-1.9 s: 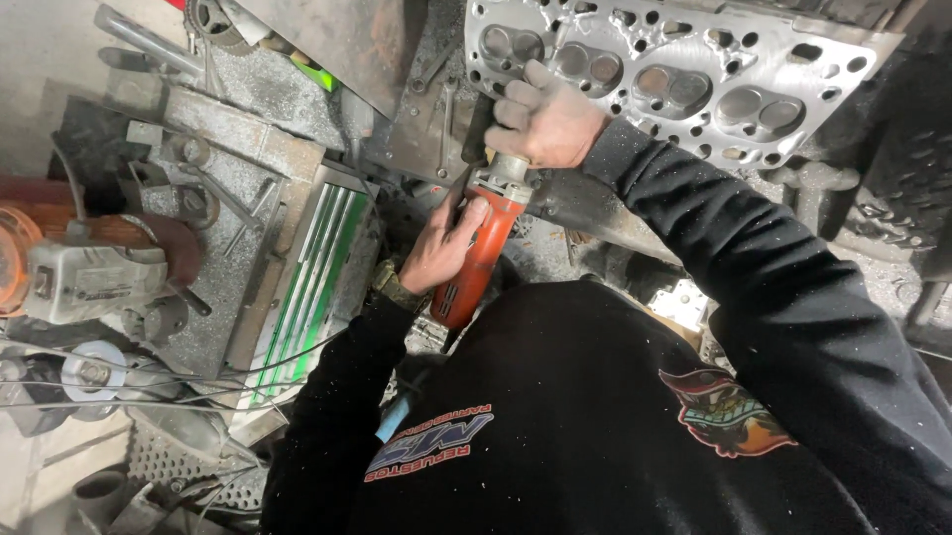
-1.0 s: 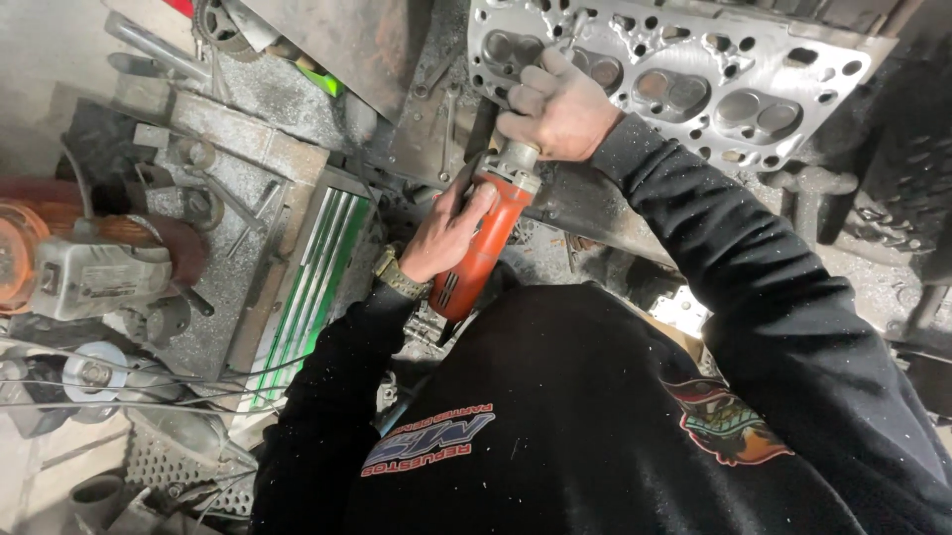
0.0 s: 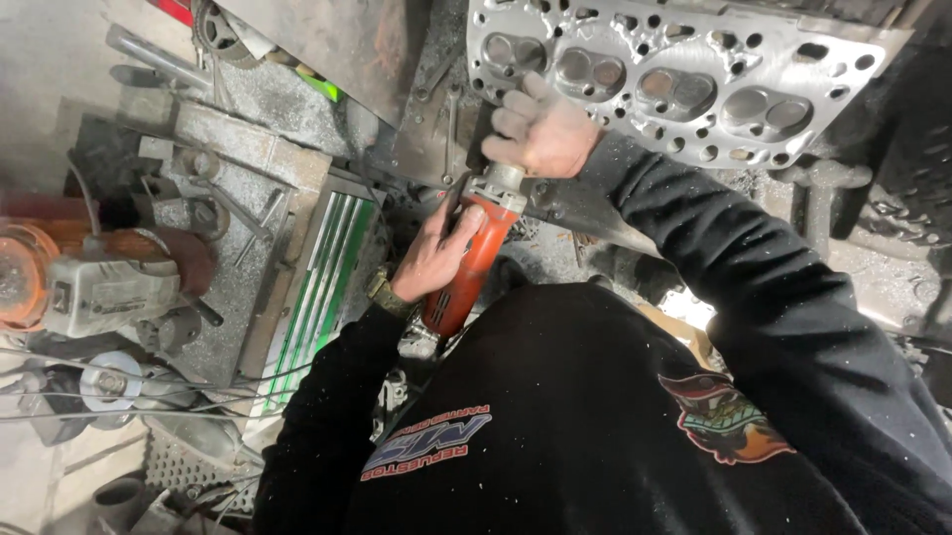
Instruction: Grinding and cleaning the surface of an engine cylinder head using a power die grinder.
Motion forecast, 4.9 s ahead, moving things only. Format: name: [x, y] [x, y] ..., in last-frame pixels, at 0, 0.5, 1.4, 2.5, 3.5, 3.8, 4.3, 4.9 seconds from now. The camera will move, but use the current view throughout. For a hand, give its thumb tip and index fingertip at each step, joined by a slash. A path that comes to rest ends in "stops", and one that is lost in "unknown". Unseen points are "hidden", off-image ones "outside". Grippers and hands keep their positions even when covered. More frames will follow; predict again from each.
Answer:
orange die grinder: [479, 242] [481, 240] [483, 233] [477, 238] [479, 228] [478, 225] [477, 223] [477, 217]
left hand: [474, 213]/[478, 199] [477, 210]/[479, 184] [474, 211]/[480, 181] [477, 207]/[477, 189] [478, 201]/[480, 192] [475, 200]/[478, 176] [471, 188]/[478, 184] [472, 187]/[479, 183]
right hand: [514, 156]/[511, 148] [517, 152]/[514, 144] [515, 142]/[516, 139] [512, 145]/[513, 143] [519, 142]/[517, 135] [515, 137]/[515, 131] [516, 133]/[511, 127] [516, 132]/[513, 121]

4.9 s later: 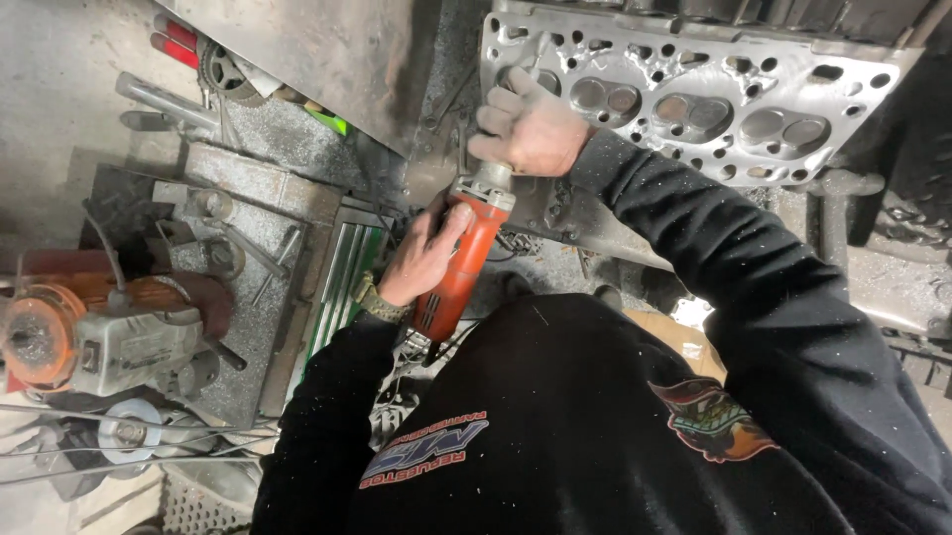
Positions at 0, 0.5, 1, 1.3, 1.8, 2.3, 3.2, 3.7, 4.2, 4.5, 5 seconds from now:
orange die grinder: [467, 239] [468, 237] [477, 251] [486, 247] [489, 246] [484, 247] [494, 252] [496, 250] [507, 254] [513, 253] [504, 247]
left hand: [460, 211]/[468, 205] [464, 211]/[474, 203] [464, 225]/[474, 204] [476, 219]/[482, 196] [476, 216]/[484, 202] [477, 214]/[483, 201] [487, 230]/[489, 202] [493, 224]/[499, 202] [500, 221]/[506, 201] [503, 226]/[510, 215] [498, 225]/[501, 206]
right hand: [499, 154]/[495, 144] [501, 153]/[499, 143] [508, 164]/[503, 152] [514, 162]/[503, 148] [513, 165]/[504, 149] [516, 162]/[517, 151] [523, 164]/[524, 156] [534, 158]/[538, 152] [544, 168]/[541, 155] [543, 177]/[537, 157] [537, 165]/[537, 157]

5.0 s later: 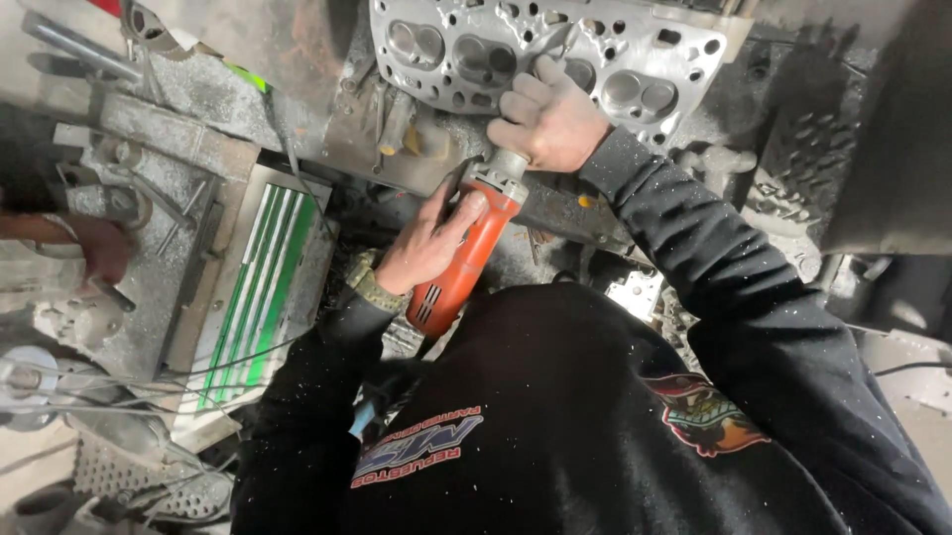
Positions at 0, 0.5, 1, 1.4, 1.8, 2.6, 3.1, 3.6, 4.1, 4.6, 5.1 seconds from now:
orange die grinder: [476, 227] [457, 222] [448, 219] [447, 223] [461, 222] [490, 226] [495, 231] [502, 227] [497, 225] [491, 219] [471, 206]
left hand: [472, 203]/[475, 186] [459, 192]/[464, 169] [450, 201]/[453, 170] [452, 209]/[461, 172] [473, 193]/[475, 174] [489, 201]/[490, 178] [501, 186]/[502, 172] [507, 201]/[504, 168] [500, 199]/[502, 174] [497, 195]/[499, 170] [479, 184]/[486, 147]
right hand: [515, 145]/[515, 136] [506, 142]/[511, 129] [505, 140]/[507, 135] [506, 143]/[513, 138] [510, 142]/[526, 135] [524, 152]/[539, 134] [530, 139]/[547, 128] [545, 138]/[551, 133] [541, 129]/[549, 129] [540, 132]/[546, 131] [534, 124]/[539, 126]

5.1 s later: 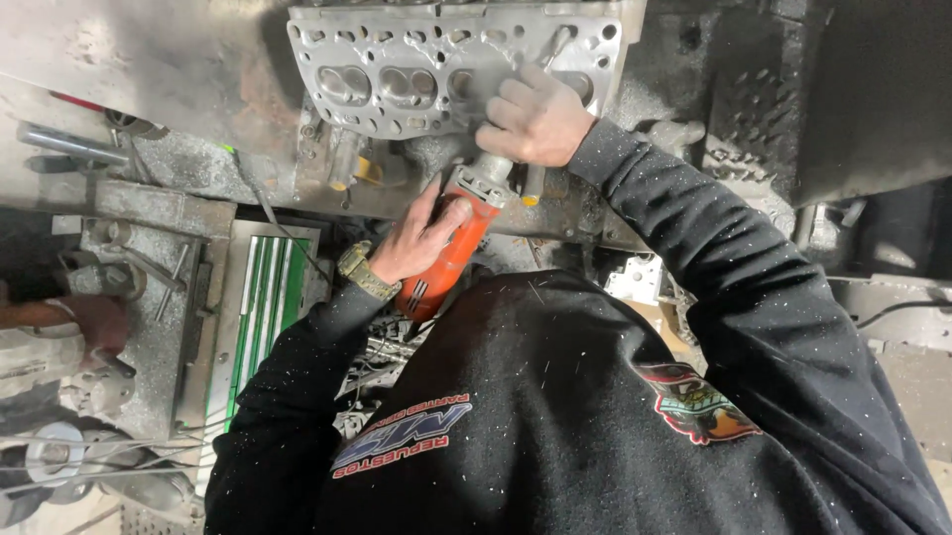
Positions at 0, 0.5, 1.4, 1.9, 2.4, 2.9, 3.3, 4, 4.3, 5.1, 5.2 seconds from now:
orange die grinder: [461, 227] [458, 224] [487, 222] [488, 223] [490, 222] [489, 225] [487, 229] [472, 224] [461, 219] [450, 219] [449, 219]
left hand: [463, 204]/[463, 168] [460, 199]/[463, 162] [482, 194]/[479, 173] [486, 197]/[488, 190] [490, 197]/[491, 185] [489, 201]/[484, 172] [485, 207]/[483, 187] [479, 201]/[463, 154] [472, 199]/[459, 147] [461, 198]/[448, 148] [459, 197]/[447, 148]
right hand: [501, 135]/[507, 135] [504, 133]/[511, 132] [508, 123]/[513, 123] [510, 128]/[515, 124] [511, 127]/[519, 124] [514, 134]/[523, 125] [506, 138]/[517, 132] [501, 134]/[509, 128] [500, 134]/[505, 127] [489, 133]/[495, 130] [490, 131]/[495, 128]

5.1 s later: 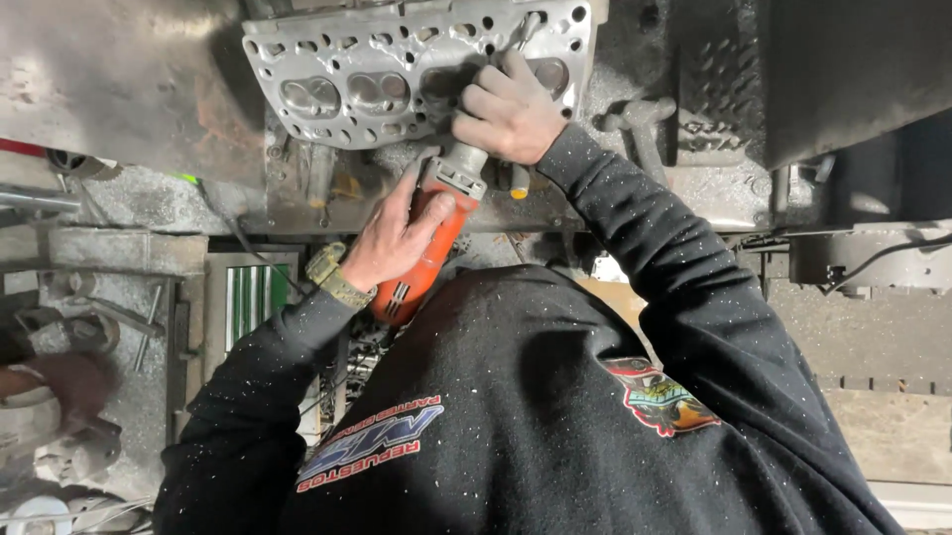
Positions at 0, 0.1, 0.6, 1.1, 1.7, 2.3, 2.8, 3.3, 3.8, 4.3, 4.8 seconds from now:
orange die grinder: [437, 221] [436, 221] [435, 220] [435, 221] [433, 218] [448, 225] [505, 265] [544, 293] [535, 325] [537, 340] [525, 352]
left hand: [447, 200]/[428, 150] [445, 198]/[427, 150] [445, 198]/[427, 147] [446, 200]/[430, 148] [446, 201]/[430, 145] [465, 208]/[453, 158] [503, 250]/[493, 221] [533, 279]/[539, 252] [531, 306]/[525, 288] [530, 335]/[533, 309] [510, 335]/[528, 318]
right hand: [468, 130]/[474, 127] [469, 128]/[474, 125] [471, 130]/[474, 124] [471, 131]/[477, 126] [478, 134]/[481, 128] [497, 145]/[506, 136] [519, 176]/[524, 167] [547, 197]/[550, 191] [539, 238]/[544, 234] [538, 253]/[542, 251] [529, 269]/[532, 262]

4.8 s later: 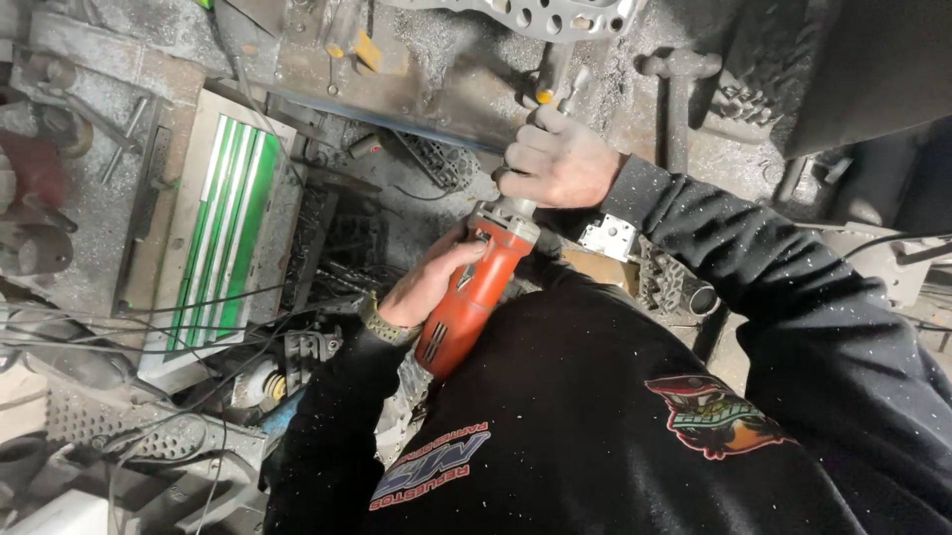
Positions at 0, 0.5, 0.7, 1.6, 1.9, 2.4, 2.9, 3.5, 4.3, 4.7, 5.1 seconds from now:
orange die grinder: [485, 267] [505, 247] [508, 251] [521, 259] [516, 260] [521, 257] [514, 254] [492, 237] [425, 199] [400, 213] [414, 217]
left hand: [477, 245]/[499, 236] [508, 210]/[532, 218] [510, 203]/[536, 222] [516, 215]/[543, 232] [514, 216]/[538, 231] [525, 228]/[545, 226] [505, 226]/[524, 219] [496, 200]/[518, 216] [442, 169]/[456, 170] [405, 176]/[424, 180] [410, 182]/[432, 189]
right hand: [518, 186]/[526, 179] [524, 181]/[540, 158] [529, 191]/[538, 162] [533, 196]/[555, 168] [537, 194]/[550, 169] [544, 184]/[560, 172] [536, 188]/[554, 167] [525, 168]/[540, 159] [487, 146]/[499, 127] [480, 168]/[445, 118] [472, 155]/[441, 124]

